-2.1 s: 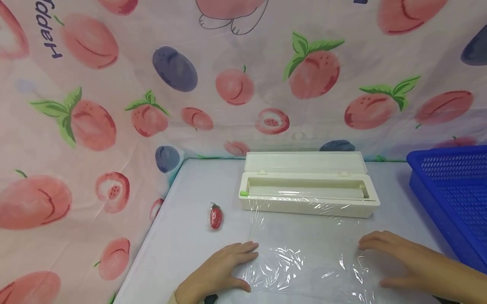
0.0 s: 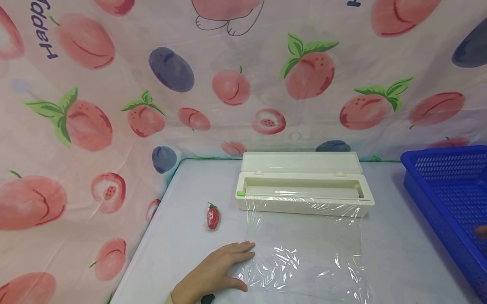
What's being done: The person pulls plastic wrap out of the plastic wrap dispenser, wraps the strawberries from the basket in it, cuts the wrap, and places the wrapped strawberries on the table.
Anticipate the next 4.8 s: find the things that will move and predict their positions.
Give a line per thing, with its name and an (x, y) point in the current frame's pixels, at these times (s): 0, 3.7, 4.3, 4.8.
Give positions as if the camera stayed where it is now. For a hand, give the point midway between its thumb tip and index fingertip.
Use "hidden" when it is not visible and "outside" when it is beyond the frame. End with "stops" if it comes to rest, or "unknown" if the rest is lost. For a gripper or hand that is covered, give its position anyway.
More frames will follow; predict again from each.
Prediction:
red strawberry with green leaves: hidden (442, 218) (392, 216) (355, 220)

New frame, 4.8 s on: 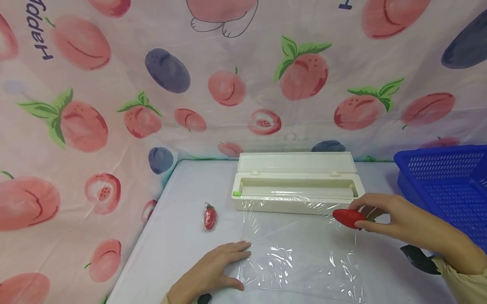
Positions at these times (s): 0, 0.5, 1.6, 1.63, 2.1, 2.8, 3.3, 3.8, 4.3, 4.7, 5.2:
red strawberry with green leaves: (349, 219) (322, 228) (293, 259) stops
left hand: (250, 269) (250, 269) (251, 270) (251, 270) (251, 270) (251, 270) (251, 270) (249, 274) (242, 285) stops
right hand: (353, 219) (325, 229) (295, 258) (294, 258) (293, 260) (312, 256) (334, 278) (343, 286) (347, 293) (350, 291) (351, 291)

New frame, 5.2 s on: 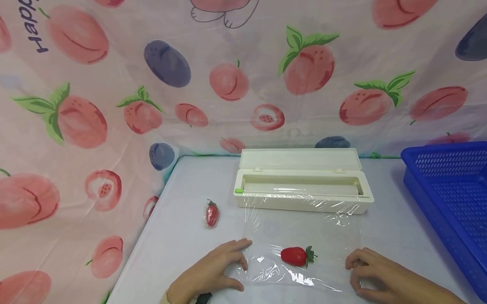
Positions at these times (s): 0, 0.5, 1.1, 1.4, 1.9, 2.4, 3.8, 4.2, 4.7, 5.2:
red strawberry with green leaves: (295, 256) (295, 256) (295, 256) (295, 256) (295, 251) (294, 249) (294, 239) (293, 239) (294, 233) (293, 231)
clear plastic wrap sheet: (301, 245) (301, 243) (301, 239) (301, 237) (301, 234) (301, 233) (300, 231) stops
left hand: (245, 281) (244, 277) (246, 264) (242, 257) (242, 246) (244, 236) (248, 226) stops
right hand: (355, 290) (355, 288) (354, 284) (349, 273) (353, 258) (350, 246) (346, 242) (348, 242) stops

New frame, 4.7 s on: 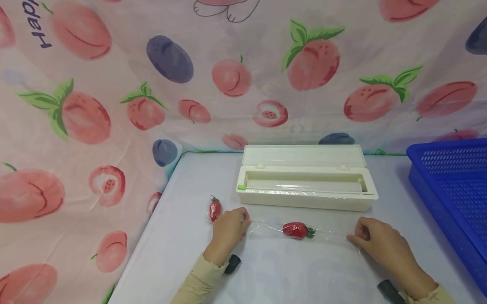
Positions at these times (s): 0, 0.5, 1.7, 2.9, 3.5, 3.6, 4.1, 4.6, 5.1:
red strawberry with green leaves: (297, 230) (296, 228) (296, 223) (296, 222) (295, 218) stops
clear plastic wrap sheet: (303, 225) (302, 224) (302, 219) (302, 219) (302, 216) stops
left hand: (250, 222) (249, 221) (262, 226) (258, 218) (253, 211) stops
right hand: (354, 238) (354, 237) (334, 236) (344, 227) (347, 223) (347, 222) (349, 218) (351, 214) (348, 218)

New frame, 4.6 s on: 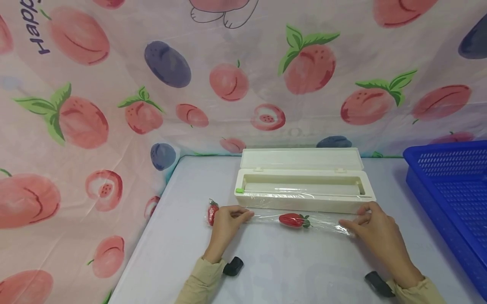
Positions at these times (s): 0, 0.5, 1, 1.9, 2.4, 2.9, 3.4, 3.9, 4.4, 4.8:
left hand: (253, 214) (253, 213) (253, 216) (253, 218) (252, 217) (246, 210) (243, 194) (248, 188) stops
right hand: (349, 217) (346, 221) (348, 223) (349, 225) (351, 223) (361, 214) (343, 204) (313, 201) (285, 202) (264, 198)

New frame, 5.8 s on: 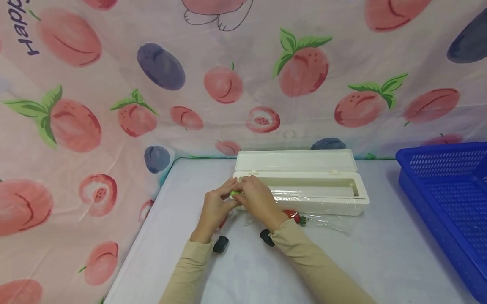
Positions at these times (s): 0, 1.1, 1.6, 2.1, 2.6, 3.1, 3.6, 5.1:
green sliding cutter: (235, 193) (245, 193) (268, 194) (292, 195) (309, 196) (326, 196) (343, 197) (361, 196)
right hand: (235, 194) (247, 193) (269, 196) (293, 196) (311, 196) (329, 197) (345, 197) (362, 197)

